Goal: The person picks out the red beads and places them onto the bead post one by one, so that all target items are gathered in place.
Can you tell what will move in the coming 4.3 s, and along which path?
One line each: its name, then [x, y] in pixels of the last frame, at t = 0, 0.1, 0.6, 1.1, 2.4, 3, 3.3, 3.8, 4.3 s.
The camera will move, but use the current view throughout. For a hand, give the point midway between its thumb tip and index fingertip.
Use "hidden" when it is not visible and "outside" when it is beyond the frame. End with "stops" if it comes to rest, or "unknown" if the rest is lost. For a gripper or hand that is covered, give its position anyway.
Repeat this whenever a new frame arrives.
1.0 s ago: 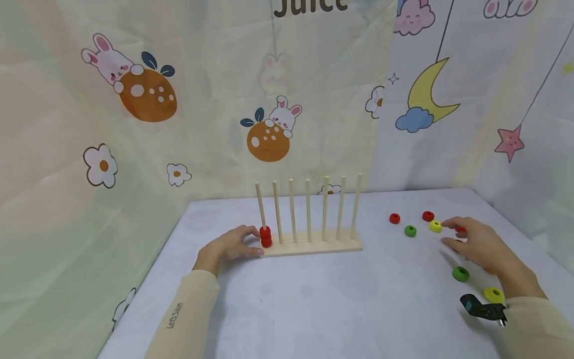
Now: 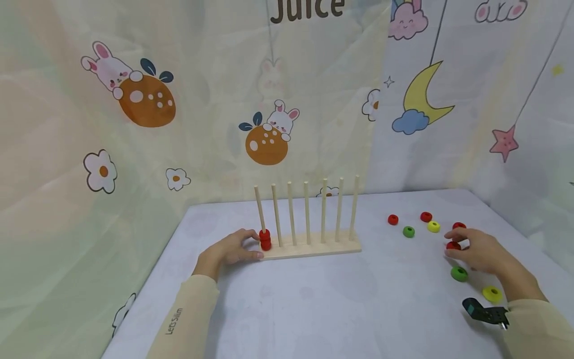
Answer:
red bead: [453, 246] [453, 247] [449, 243] [452, 231] [422, 218] [408, 210] [401, 202] [381, 199] [364, 196]
right hand: [451, 249] [451, 250] [449, 246] [442, 231] [421, 217] [408, 209] [401, 204] [383, 202] [365, 199]

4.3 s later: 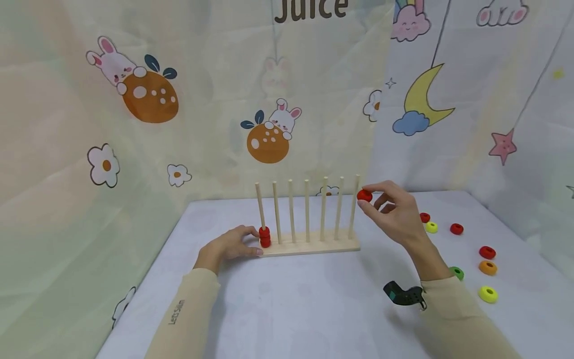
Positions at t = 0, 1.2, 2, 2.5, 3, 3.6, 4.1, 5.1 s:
red bead: [364, 195] [325, 191] [295, 187] [275, 185] [262, 181] [258, 184] [264, 225] [264, 225]
right hand: [365, 198] [324, 194] [293, 191] [274, 188] [260, 183] [254, 184] [252, 193] [292, 202]

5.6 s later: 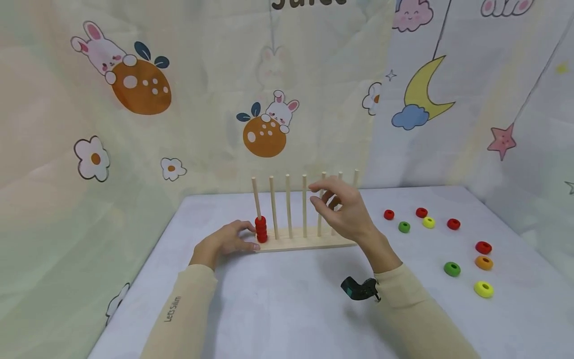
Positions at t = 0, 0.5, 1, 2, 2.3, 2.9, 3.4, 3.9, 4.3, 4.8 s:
right hand: [312, 196] [331, 197] [355, 202] [373, 208] [385, 206] [385, 209] [385, 211] [391, 219] [385, 221] [386, 220]

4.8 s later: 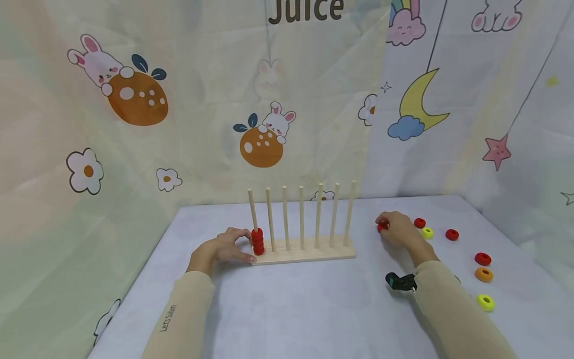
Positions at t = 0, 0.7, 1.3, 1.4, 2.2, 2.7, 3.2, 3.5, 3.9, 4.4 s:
red bead: [383, 225] [386, 224] [387, 213] [386, 212] [380, 210] [377, 208] [372, 208] [370, 204] [359, 198] [335, 204]
right hand: [384, 229] [381, 224] [382, 216] [382, 215] [378, 213] [374, 211] [369, 210] [365, 207] [354, 201] [331, 206]

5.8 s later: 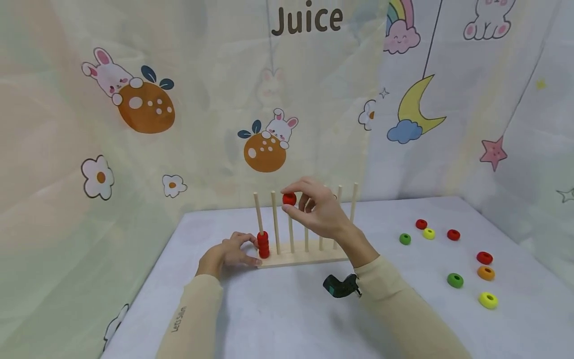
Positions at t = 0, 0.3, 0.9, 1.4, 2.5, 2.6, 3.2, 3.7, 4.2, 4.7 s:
red bead: [289, 198] [282, 196] [269, 193] [258, 192] [261, 229] stops
right hand: [284, 202] [279, 200] [267, 195] [255, 195] [267, 203] [270, 206] [289, 218] [310, 230] [333, 232] [354, 235]

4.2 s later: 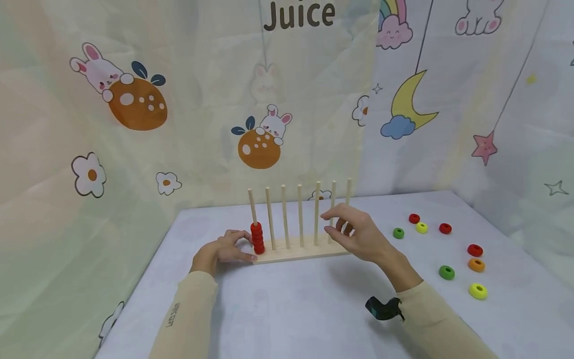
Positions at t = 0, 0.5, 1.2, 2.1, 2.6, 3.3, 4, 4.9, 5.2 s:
right hand: [326, 227] [347, 230] [381, 231] [423, 235] [442, 233] [470, 235] [483, 250] stops

